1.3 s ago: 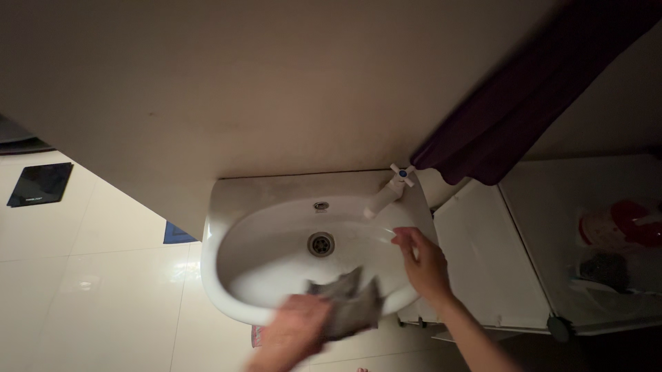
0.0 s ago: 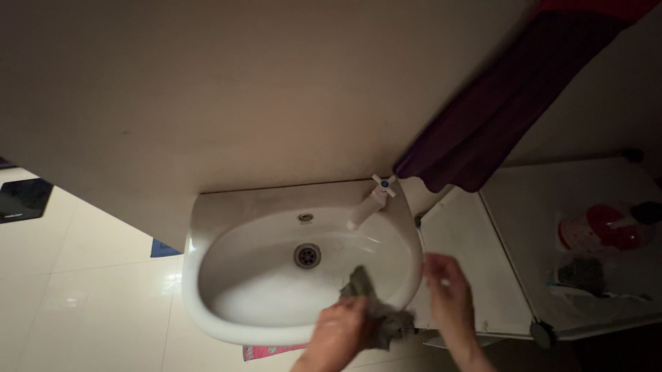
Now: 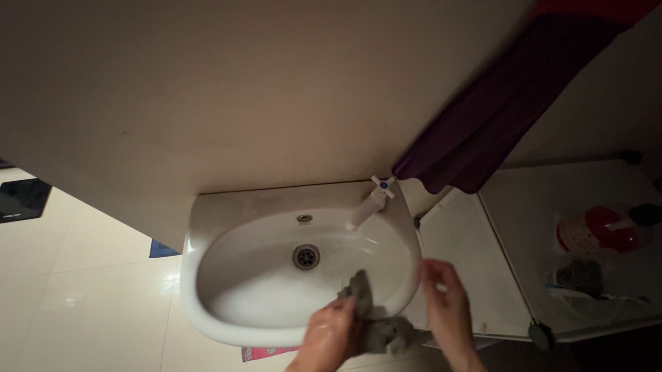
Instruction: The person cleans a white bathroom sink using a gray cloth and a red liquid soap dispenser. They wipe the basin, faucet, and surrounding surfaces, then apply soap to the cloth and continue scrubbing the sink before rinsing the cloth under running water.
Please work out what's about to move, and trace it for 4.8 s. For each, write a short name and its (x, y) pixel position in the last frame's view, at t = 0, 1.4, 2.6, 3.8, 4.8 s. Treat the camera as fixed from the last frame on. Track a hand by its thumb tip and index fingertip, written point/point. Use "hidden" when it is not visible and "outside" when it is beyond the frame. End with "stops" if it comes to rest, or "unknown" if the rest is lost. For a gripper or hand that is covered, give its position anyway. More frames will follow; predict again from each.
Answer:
gray cloth: (372, 322) (389, 299) (282, 198) (194, 301) (390, 301)
left hand: (359, 320)/(353, 304) (363, 276)/(363, 289) (227, 268)/(215, 254) (147, 296)/(145, 271) (322, 320)/(318, 310)
right hand: (426, 275)/(423, 269) (372, 323)/(374, 292) (267, 216)/(285, 188) outside/(171, 345) (378, 324)/(373, 290)

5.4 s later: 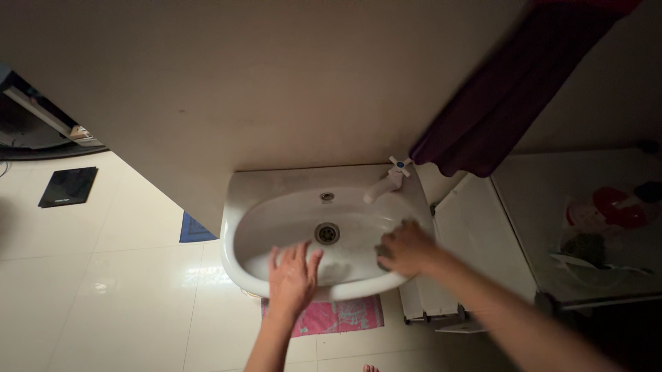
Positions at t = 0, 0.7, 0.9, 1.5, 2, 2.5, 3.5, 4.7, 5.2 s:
gray cloth: (387, 253) (308, 233) (306, 234) (335, 197) (271, 222) (397, 226) (369, 245) (268, 229) (366, 252)
left hand: (318, 251)/(309, 240) (276, 236)/(270, 218) (277, 234)/(268, 214) (280, 231)/(265, 211) (272, 233)/(257, 205) (270, 233)/(256, 211) (268, 229)/(256, 208) (266, 230)/(257, 209) (272, 231)/(256, 211)
right hand: (379, 260)/(384, 242) (316, 248)/(315, 223) (308, 248)/(306, 232) (343, 213)/(347, 196) (251, 248)/(250, 235) (369, 258)/(366, 244) (378, 250)/(379, 237) (262, 248)/(266, 226) (377, 260)/(368, 251)

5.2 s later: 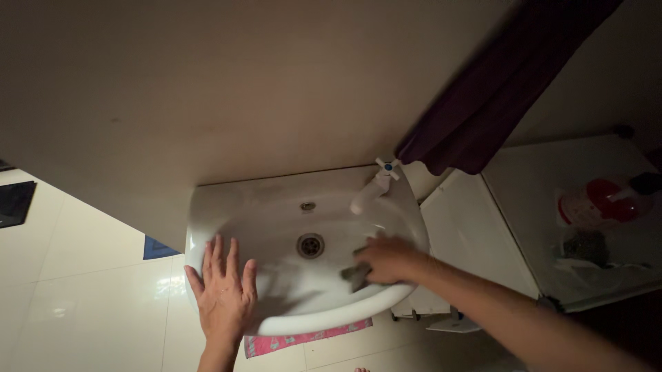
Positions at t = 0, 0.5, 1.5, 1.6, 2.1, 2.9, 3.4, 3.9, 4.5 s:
gray cloth: (360, 272) (264, 297) (301, 220) (311, 216) (385, 257) (391, 227) (396, 220) (393, 183) (388, 270)
right hand: (373, 281)/(362, 270) (262, 304)/(257, 293) (320, 243)/(304, 233) (332, 235)/(314, 223) (397, 246)/(395, 234) (413, 239)/(398, 224) (395, 248)/(392, 221) (391, 185)/(396, 168) (406, 266)/(399, 256)

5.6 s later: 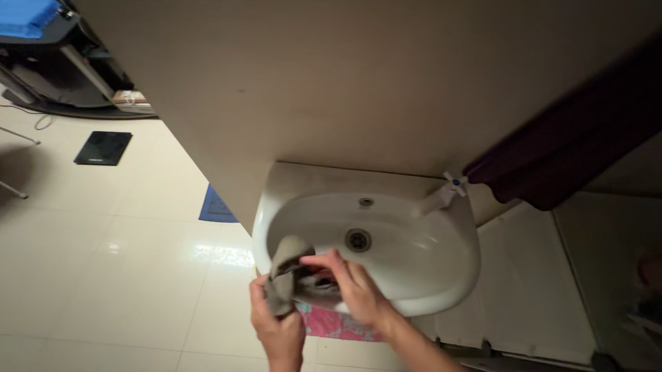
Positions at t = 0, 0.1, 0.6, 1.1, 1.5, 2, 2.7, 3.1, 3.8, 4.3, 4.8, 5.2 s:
gray cloth: (294, 273) (288, 275) (281, 253) (283, 218) (277, 226) (300, 287) (260, 263) (374, 309) (504, 252) (466, 222) (482, 323) (477, 204)
left hand: (285, 302)/(275, 280) (255, 282)/(250, 273) (300, 250)/(247, 257) (282, 163)/(273, 172) (290, 221)/(263, 222) (315, 294)/(315, 286) (249, 257)/(272, 273) (372, 302)/(397, 308) (535, 272)/(535, 266) (433, 263)/(439, 255) (364, 244)/(374, 240) (372, 253)/(378, 247)
right hand: (336, 249)/(304, 263) (336, 258)/(327, 258) (336, 271)/(339, 247) (334, 271)/(340, 251) (335, 271)/(341, 255) (339, 265)/(344, 255) (278, 270)/(276, 252) (403, 308)/(394, 295) (551, 289)/(561, 263) (464, 208)/(499, 196) (489, 306)/(495, 297) (472, 209)/(493, 199)

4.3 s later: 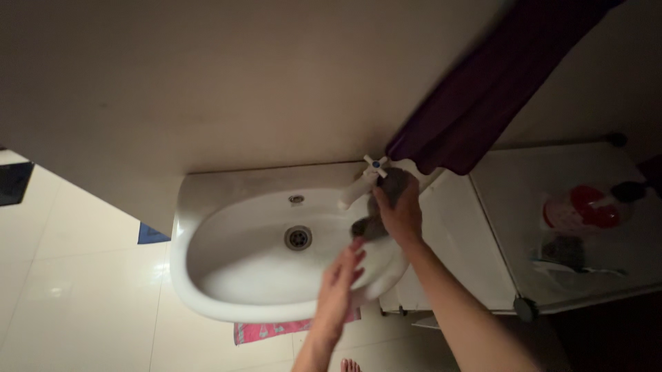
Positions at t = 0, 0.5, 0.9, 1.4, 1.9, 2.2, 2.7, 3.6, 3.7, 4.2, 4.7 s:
gray cloth: (383, 202) (410, 296) (389, 182) (297, 297) (229, 185) (181, 259) (310, 295) (379, 252) (381, 253) (386, 262) (375, 254)
red soap pump bottle: (583, 209) (583, 209) (583, 209) (583, 209) (583, 209) (583, 209) (583, 209) (583, 209) (583, 209) (585, 208) (643, 192)
left hand: (347, 253)/(359, 241) (280, 249)/(294, 241) (291, 256)/(299, 247) (234, 256)/(245, 242) (184, 252)/(182, 230) (152, 290)/(140, 258) (292, 301)/(292, 278) (367, 222)/(349, 219) (360, 220)/(340, 225) (355, 229)/(362, 230) (334, 228)/(363, 215)
right hand: (377, 189)/(407, 170) (411, 279)/(420, 267) (385, 188)/(404, 174) (276, 293)/(289, 283) (226, 202)/(229, 173) (187, 279)/(160, 255) (311, 332)/(295, 318) (566, 204)/(565, 215) (601, 215)/(635, 212) (589, 204)/(639, 197) (652, 176)/outside

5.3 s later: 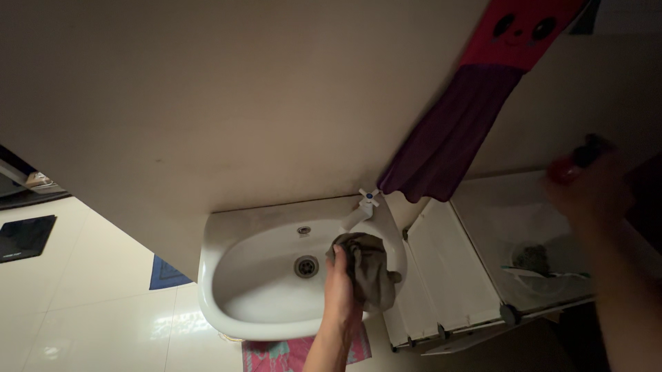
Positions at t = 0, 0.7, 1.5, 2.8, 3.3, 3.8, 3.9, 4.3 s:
gray cloth: (367, 269) (330, 223) (299, 279) (278, 276) (293, 269) (312, 262) (302, 247) (316, 224)
red soap pump bottle: (567, 174) (364, 231) (293, 233) (268, 235) (272, 232) (274, 227) (267, 230) (259, 231)
left hand: (335, 247)/(347, 242) (295, 232)/(332, 207) (256, 253)/(281, 231) (221, 252)/(250, 224) (237, 247)/(261, 218) (289, 248)/(269, 223) (283, 243)/(282, 230) (270, 239)/(265, 227)
right hand: (539, 182)/(601, 160) (351, 256)/(369, 208) (265, 241)/(287, 208) (248, 217)/(262, 205) (299, 222)/(293, 229) (298, 211)/(294, 218) (295, 213)/(287, 218) (313, 209)/(311, 203)

